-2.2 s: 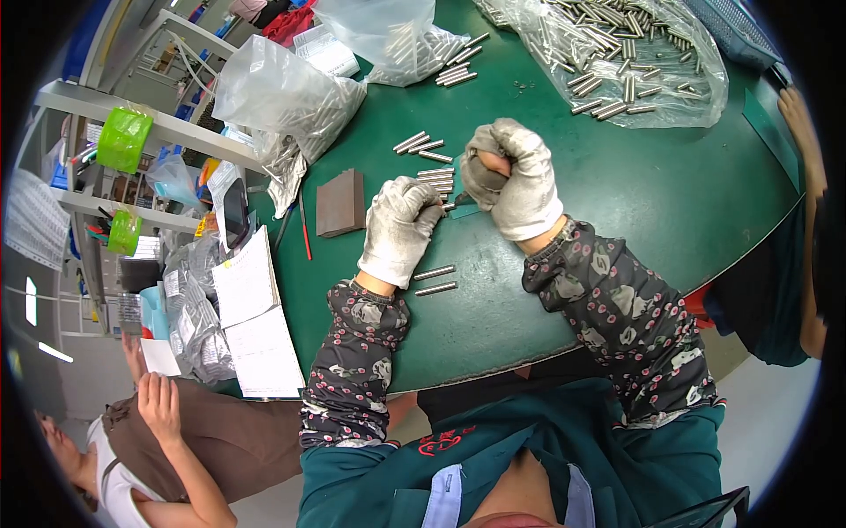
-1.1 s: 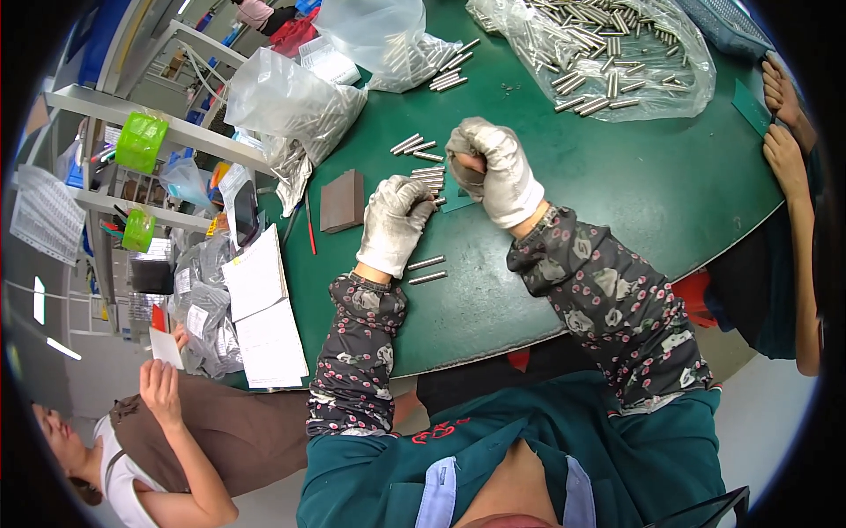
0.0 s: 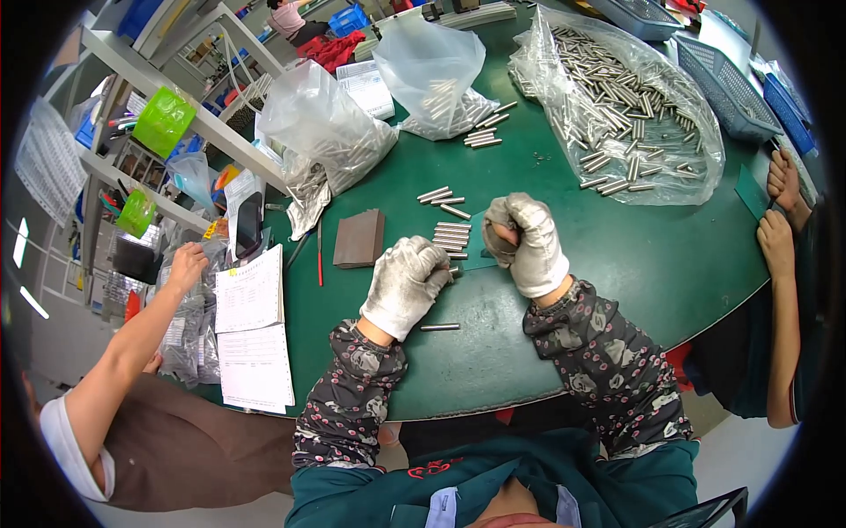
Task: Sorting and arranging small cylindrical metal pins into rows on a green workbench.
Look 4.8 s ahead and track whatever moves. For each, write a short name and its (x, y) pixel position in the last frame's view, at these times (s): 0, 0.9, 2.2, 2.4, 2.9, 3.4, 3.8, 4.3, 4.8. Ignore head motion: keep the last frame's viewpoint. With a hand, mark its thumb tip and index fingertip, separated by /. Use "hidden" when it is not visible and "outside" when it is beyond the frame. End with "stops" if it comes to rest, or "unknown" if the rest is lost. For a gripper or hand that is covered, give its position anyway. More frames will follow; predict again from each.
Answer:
steel pin: (448, 271) (454, 261) (453, 254) (453, 254) hidden hidden hidden hidden hidden
steel pin: (440, 326) (440, 326) (440, 326) (452, 328) (460, 263) stops
left hand: (446, 277)/(446, 266) (451, 265)/(452, 254) (441, 322)/(438, 301) (444, 334)/(445, 316) (451, 268)/(450, 255) (456, 268)/(455, 255) (457, 267)/(457, 255) (461, 267)/(462, 253) (454, 267)/(455, 253)
right hand: (515, 196)/(512, 240) (519, 191)/(520, 237) (516, 191)/(517, 234) (520, 192)/(519, 235) (514, 194)/(515, 239) (514, 196)/(521, 240) (516, 197)/(522, 240) (507, 199)/(513, 245) (530, 186)/(532, 232)

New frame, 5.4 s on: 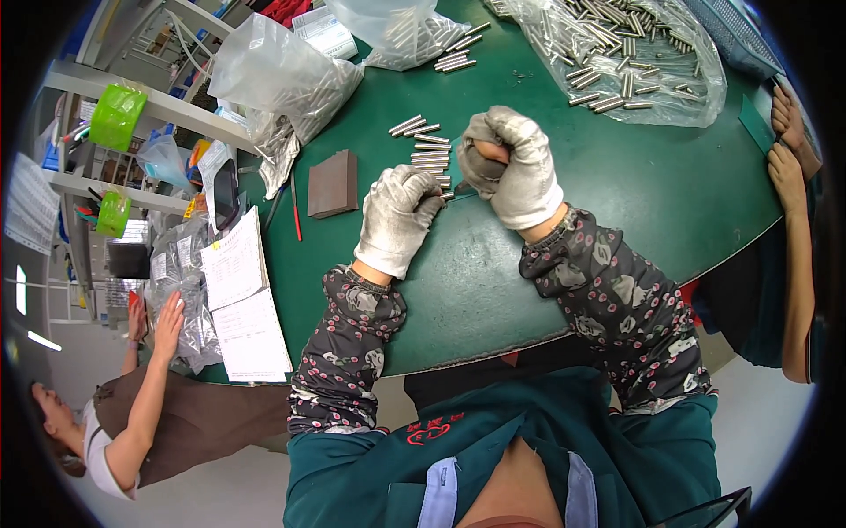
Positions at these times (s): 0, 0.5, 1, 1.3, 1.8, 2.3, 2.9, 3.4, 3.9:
wooden-handled deburring tool: (482, 164) (482, 166) (481, 170) (481, 170) (462, 180) (491, 161) (517, 133) (517, 127) (514, 123)
bunch of steel pins: (431, 160) (431, 160) (431, 160) (431, 160) (431, 160) (431, 160) (434, 164) (431, 174) (399, 137)
left hand: (433, 202)/(433, 189) (437, 202)/(436, 188) (438, 202)/(435, 189) (436, 201)/(434, 188) (443, 200)/(442, 185) (439, 204)/(437, 189) (428, 207)/(433, 128) (419, 187)/(425, 156) (399, 142)/(395, 124)
right hand: (495, 107)/(504, 158) (493, 109)/(503, 162) (493, 112)/(505, 164) (495, 112)/(506, 166) (457, 135)/(479, 179) (512, 100)/(518, 155) (539, 80)/(537, 126) (529, 72)/(523, 122) (528, 69)/(524, 118)

